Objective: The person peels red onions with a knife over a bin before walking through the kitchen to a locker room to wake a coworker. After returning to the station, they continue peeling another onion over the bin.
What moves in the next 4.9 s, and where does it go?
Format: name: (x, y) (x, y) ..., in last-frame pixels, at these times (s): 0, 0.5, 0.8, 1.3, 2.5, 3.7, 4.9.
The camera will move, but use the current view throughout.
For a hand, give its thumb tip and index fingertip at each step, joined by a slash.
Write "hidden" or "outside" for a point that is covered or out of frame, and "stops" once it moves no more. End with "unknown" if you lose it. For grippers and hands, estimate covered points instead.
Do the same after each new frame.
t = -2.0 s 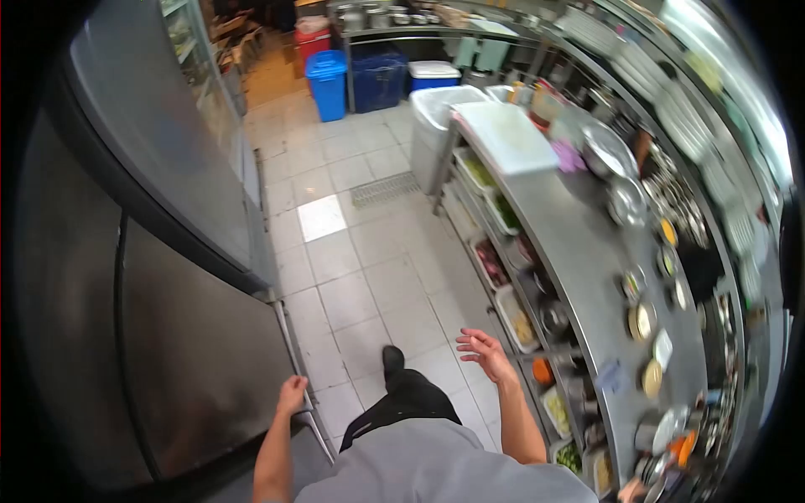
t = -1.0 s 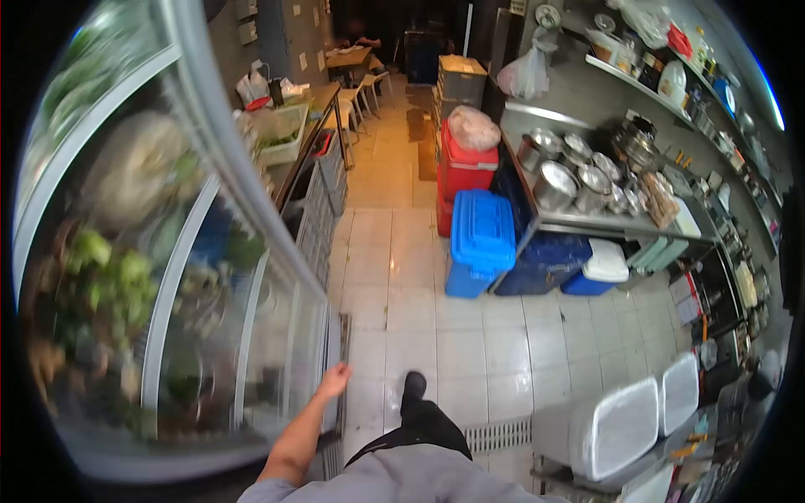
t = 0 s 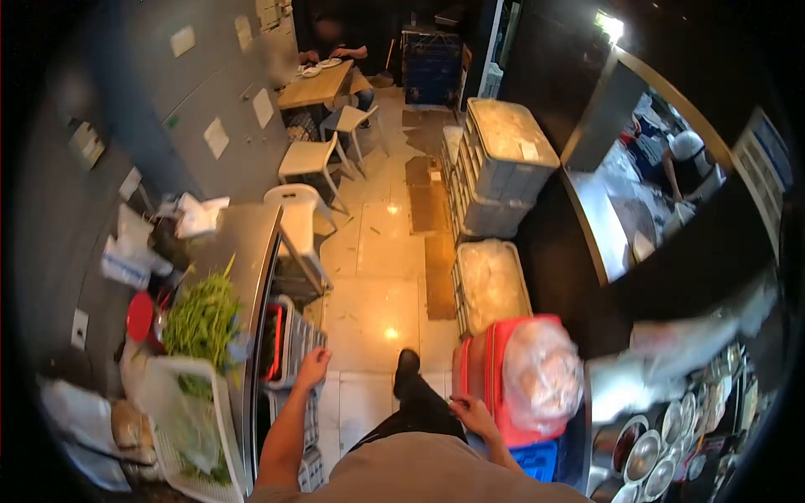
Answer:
left hand: (329, 353)/(327, 355) (332, 301)/(328, 308) (357, 142)/(354, 147) (381, 113)/(377, 116) (470, 70)/(468, 70) (507, 62)/(507, 63) (520, 47)/(520, 48)
right hand: (452, 401)/(452, 395) (418, 149)/(418, 147) (426, 115)/(427, 117) (449, 70)/(450, 71) (522, 67)/(522, 70) (554, 31)/(559, 32) (551, 61)/(550, 62)

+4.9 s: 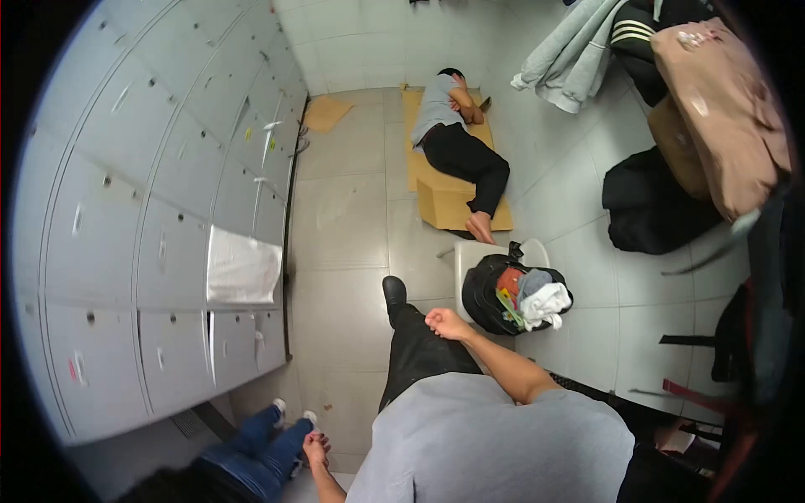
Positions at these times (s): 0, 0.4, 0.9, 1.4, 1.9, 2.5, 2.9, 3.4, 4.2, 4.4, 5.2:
left hand: (319, 433)/(320, 433) (286, 344)/(288, 345) (270, 150)/(270, 154) (360, 78)/(361, 79) (374, 91)/(375, 93) (372, 83)/(373, 87) (372, 87)/(373, 90) (370, 82)/(371, 85) (342, 75)/(340, 78) (345, 71)/(343, 73) (339, 86)/(338, 87)
right hand: (426, 321)/(427, 323) (433, 227)/(434, 230) (421, 148)/(428, 158) (443, 126)/(454, 138) (455, 134)/(465, 143) (441, 134)/(454, 145) (430, 138)/(438, 148) (403, 127)/(412, 138) (379, 141)/(381, 148) (362, 148)/(363, 155) (321, 201)/(323, 207)

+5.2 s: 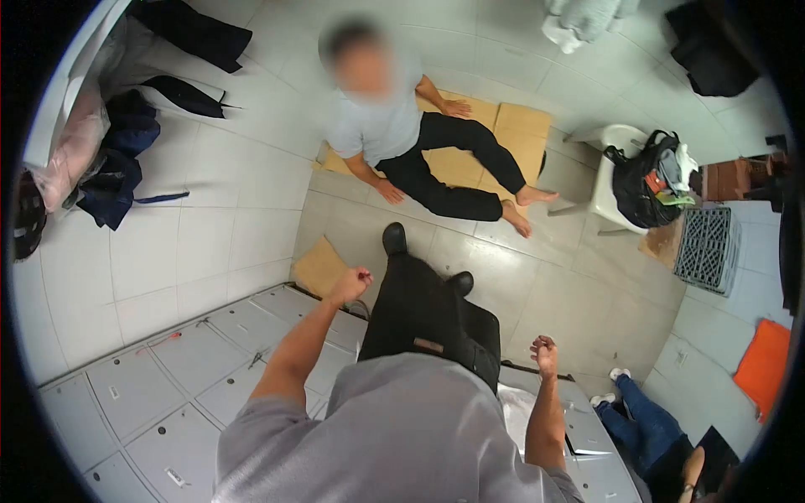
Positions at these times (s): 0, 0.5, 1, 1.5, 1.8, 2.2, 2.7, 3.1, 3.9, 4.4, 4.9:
left hand: (371, 278)/(368, 277) (424, 270)/(419, 266) (491, 266)/(485, 262) (604, 273)/(596, 268) (642, 282)/(634, 276) (635, 338)/(626, 332) (656, 321)/(647, 319) (684, 303)/(675, 300) (700, 322)/(693, 322) (712, 309)/(705, 309) (711, 304)/(705, 305)
right hand: (537, 339)/(537, 337) (539, 376)/(537, 375) (601, 377)/(598, 373) (616, 388)/(611, 386) (617, 395)/(612, 392) (682, 362)/(679, 360) (708, 327)/(705, 327) (717, 311)/(713, 312) (726, 303)/(723, 305) (731, 296)/(729, 299) (729, 290)/(727, 294)

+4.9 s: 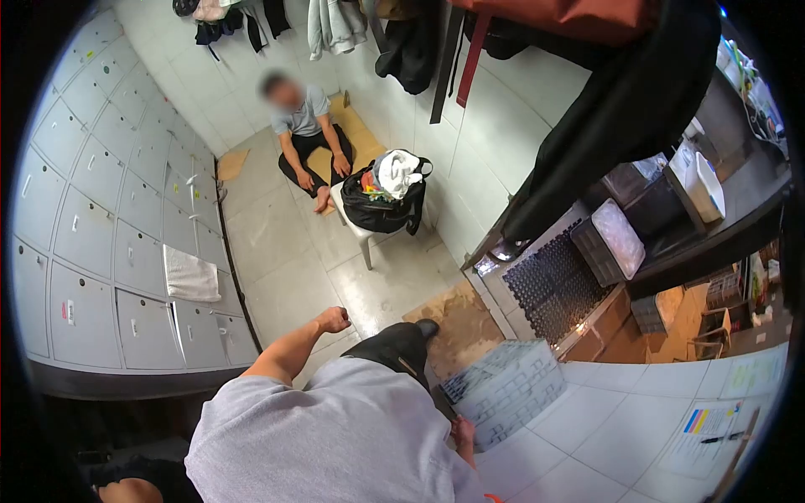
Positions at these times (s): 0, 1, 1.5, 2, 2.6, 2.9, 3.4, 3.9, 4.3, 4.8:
left hand: (350, 324)/(345, 321) (391, 290)/(386, 289) (432, 295)/(424, 292) (422, 312)/(414, 310) (436, 311)/(428, 308) (453, 298)/(447, 295) (536, 279)/(529, 276) (571, 252)/(568, 253) (591, 243)/(589, 241) (644, 287)/(642, 286)
right hand: (458, 414)/(454, 417) (500, 368)/(497, 372) (529, 370)/(526, 372) (534, 371)/(529, 373) (539, 367)/(536, 370) (534, 379)/(530, 381) (551, 382)/(544, 385) (516, 400)/(505, 397) (549, 327)/(539, 325) (561, 327)/(555, 323)

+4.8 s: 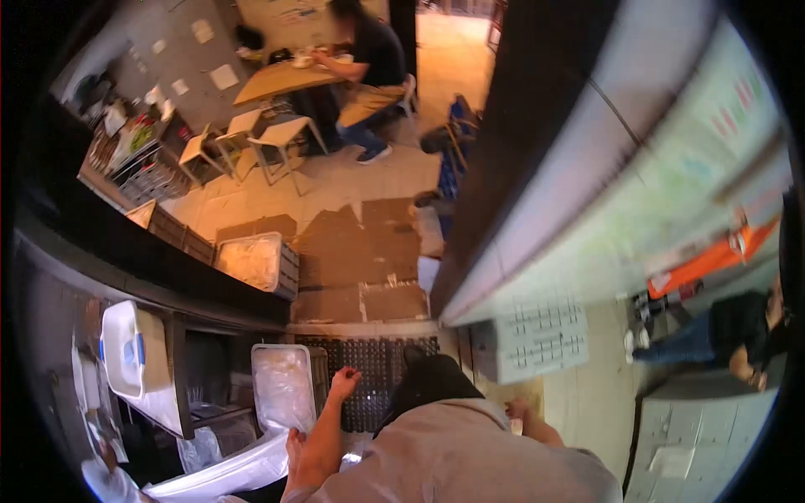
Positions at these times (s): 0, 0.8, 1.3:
left hand: (359, 373)/(355, 373) (278, 305)/(278, 310) (266, 270)/(269, 273)
right hand: (502, 401)/(502, 406) (388, 264)/(392, 268) (362, 181)/(364, 183)

